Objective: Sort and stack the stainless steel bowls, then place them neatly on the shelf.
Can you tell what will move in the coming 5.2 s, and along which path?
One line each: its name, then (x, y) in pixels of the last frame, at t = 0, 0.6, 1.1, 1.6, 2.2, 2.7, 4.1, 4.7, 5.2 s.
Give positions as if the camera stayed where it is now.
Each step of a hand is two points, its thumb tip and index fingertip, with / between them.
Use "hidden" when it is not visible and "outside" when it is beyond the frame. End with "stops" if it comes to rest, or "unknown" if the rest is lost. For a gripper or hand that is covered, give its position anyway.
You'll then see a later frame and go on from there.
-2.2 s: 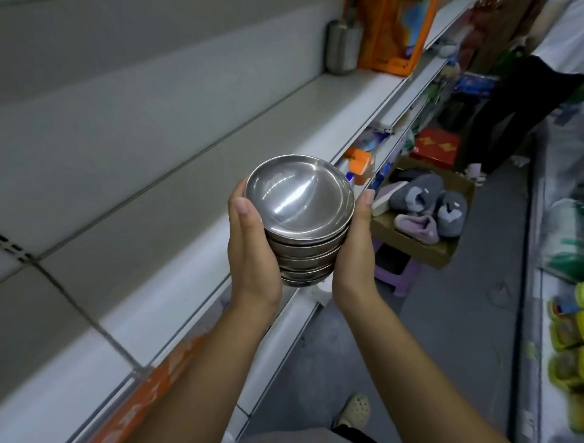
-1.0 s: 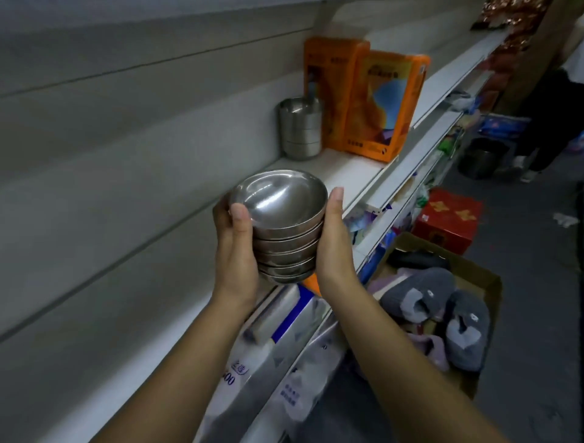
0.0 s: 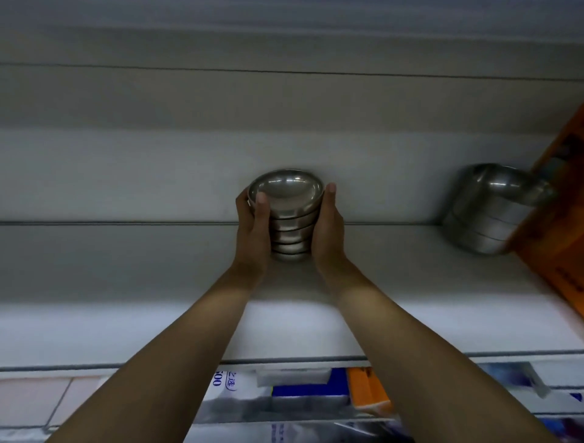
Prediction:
left hand: (259, 191)/(259, 186) (261, 190)/(258, 184) (224, 250)/(200, 222) (55, 334)/(47, 294) outside outside outside outside outside
right hand: (328, 186)/(299, 195) (329, 184)/(301, 193) (304, 235)/(302, 225) (139, 313)/(178, 279) outside outside outside outside outside

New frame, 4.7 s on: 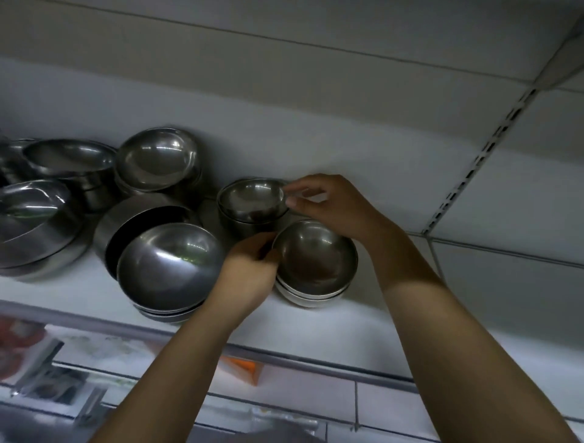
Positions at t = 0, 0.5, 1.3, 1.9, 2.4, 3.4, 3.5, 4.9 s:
small rounded steel bowl: (253, 199) (251, 200) (307, 221) (313, 274) (243, 325) stops
rounded steel bowl: (171, 268) (171, 268) (171, 268) (171, 268) (171, 268) (198, 237) (215, 230) (307, 247)
nested pair of rounded steel bowls: (169, 314) (169, 314) (169, 314) (169, 314) (169, 314) (169, 314) (169, 314) (210, 238)
left hand: (281, 245)/(293, 240) (273, 247)/(282, 232) (263, 221)/(284, 223) (277, 243)/(284, 235) (126, 236)/(119, 234) (135, 272)/(121, 281) (138, 273)/(122, 282) (155, 244)/(163, 241)
right hand: (287, 202)/(284, 192) (271, 209)/(271, 201) (346, 240)/(342, 226) (338, 277)/(343, 253) (185, 313)/(190, 281) (230, 253)/(219, 257) (245, 247)/(238, 252) (322, 252)/(332, 224)

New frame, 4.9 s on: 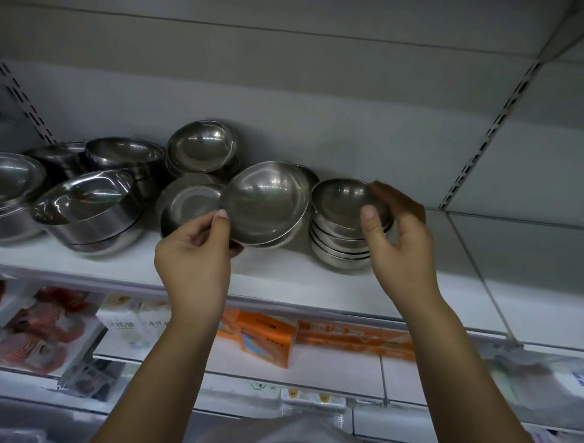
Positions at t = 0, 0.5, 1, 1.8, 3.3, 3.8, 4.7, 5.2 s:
stack of rounded steel bowls: (345, 248) (345, 248) (346, 239) (345, 232) outside outside outside outside
rounded steel bowl: (349, 207) (348, 233) hidden hidden hidden hidden hidden hidden
nested pair of rounded steel bowls: (266, 205) (351, 189) (355, 197) (354, 197) outside outside outside outside
left hand: (219, 212)/(225, 209) (307, 174)/(314, 182) (314, 177)/(318, 191) (314, 186)/(320, 183) outside outside outside outside
right hand: (366, 208)/(368, 189) (410, 186)/(387, 174) (402, 191)/(395, 179) (410, 194)/(371, 194) outside outside outside outside

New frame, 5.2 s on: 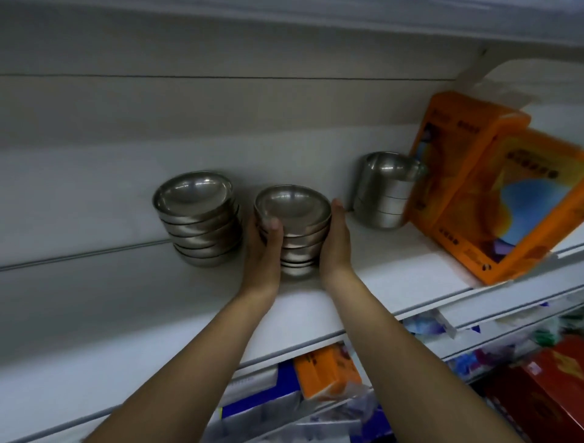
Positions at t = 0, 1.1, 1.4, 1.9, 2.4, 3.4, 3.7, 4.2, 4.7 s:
stack of rounded steel bowls: (294, 236) (275, 208) (280, 212) (280, 212) (280, 212) hidden hidden hidden hidden
nested pair of rounded steel bowls: (292, 212) (276, 189) (276, 188) (276, 188) hidden hidden hidden hidden hidden
left hand: (279, 211)/(266, 198) (263, 204)/(261, 218) (257, 232)/(268, 257) (102, 336)/(76, 318) outside unknown
right hand: (333, 201)/(308, 206) (313, 179)/(290, 188) (321, 199)/(306, 204) (216, 283)/(231, 259) outside unknown

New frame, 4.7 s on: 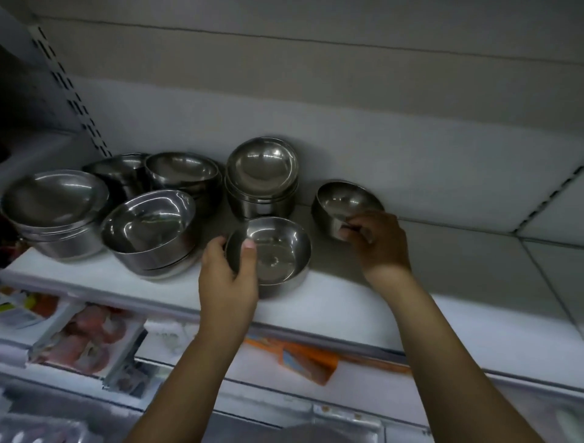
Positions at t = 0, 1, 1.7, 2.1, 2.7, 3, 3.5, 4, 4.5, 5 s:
straight-sided steel bowl: (347, 209) (308, 238) (315, 242) (319, 254) (296, 256) stops
straight-sided steel bowl: (269, 255) (298, 284) (310, 287) (310, 301) (290, 304) stops
small shallow steel bowl: (263, 167) (263, 167) (263, 167) (263, 167) (263, 167) (262, 167) (322, 157) (339, 209) stops
left hand: (247, 240)/(236, 235) (258, 233)/(284, 235) (270, 234)/(289, 232) (269, 206)/(293, 226) (238, 194)/(268, 218) (241, 199)/(256, 226) (247, 197)/(257, 232) (245, 198)/(258, 234) (244, 198)/(236, 210) (250, 186)/(234, 174)
right hand: (344, 232)/(345, 230) (321, 277)/(319, 275) (353, 215)/(347, 208) (353, 215)/(337, 228) (302, 161)/(306, 182) (289, 161)/(294, 179) (353, 166)/(348, 183) (366, 211)/(363, 231) (287, 163)/(300, 175) (289, 178)/(301, 186)

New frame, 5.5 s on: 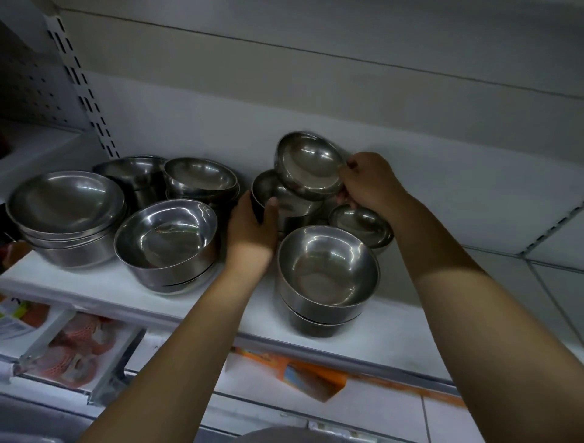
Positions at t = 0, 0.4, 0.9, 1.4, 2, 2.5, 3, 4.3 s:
straight-sided steel bowl: (328, 272) (328, 272) (328, 272) (328, 272) (328, 272) (328, 272) (328, 272) (318, 300)
small rounded steel bowl: (311, 165) (343, 173) (427, 217) (428, 239) stops
straight-sided steel bowl: (283, 201) (289, 199) (293, 197) (293, 197) (295, 161) (335, 212) (342, 250) (331, 251)
left hand: (272, 200)/(269, 195) (275, 185)/(250, 200) (281, 194)/(263, 212) (278, 192)/(257, 211) (255, 179)/(268, 195) (270, 199)/(282, 230) (270, 225)/(290, 256) (275, 239)/(292, 222)
right hand: (344, 168)/(338, 184) (376, 179)/(372, 192) (446, 240)/(428, 251) (452, 248)/(445, 268) (385, 209)/(364, 234) (399, 205)/(379, 211) (378, 245)/(367, 235) (396, 257)/(355, 247)

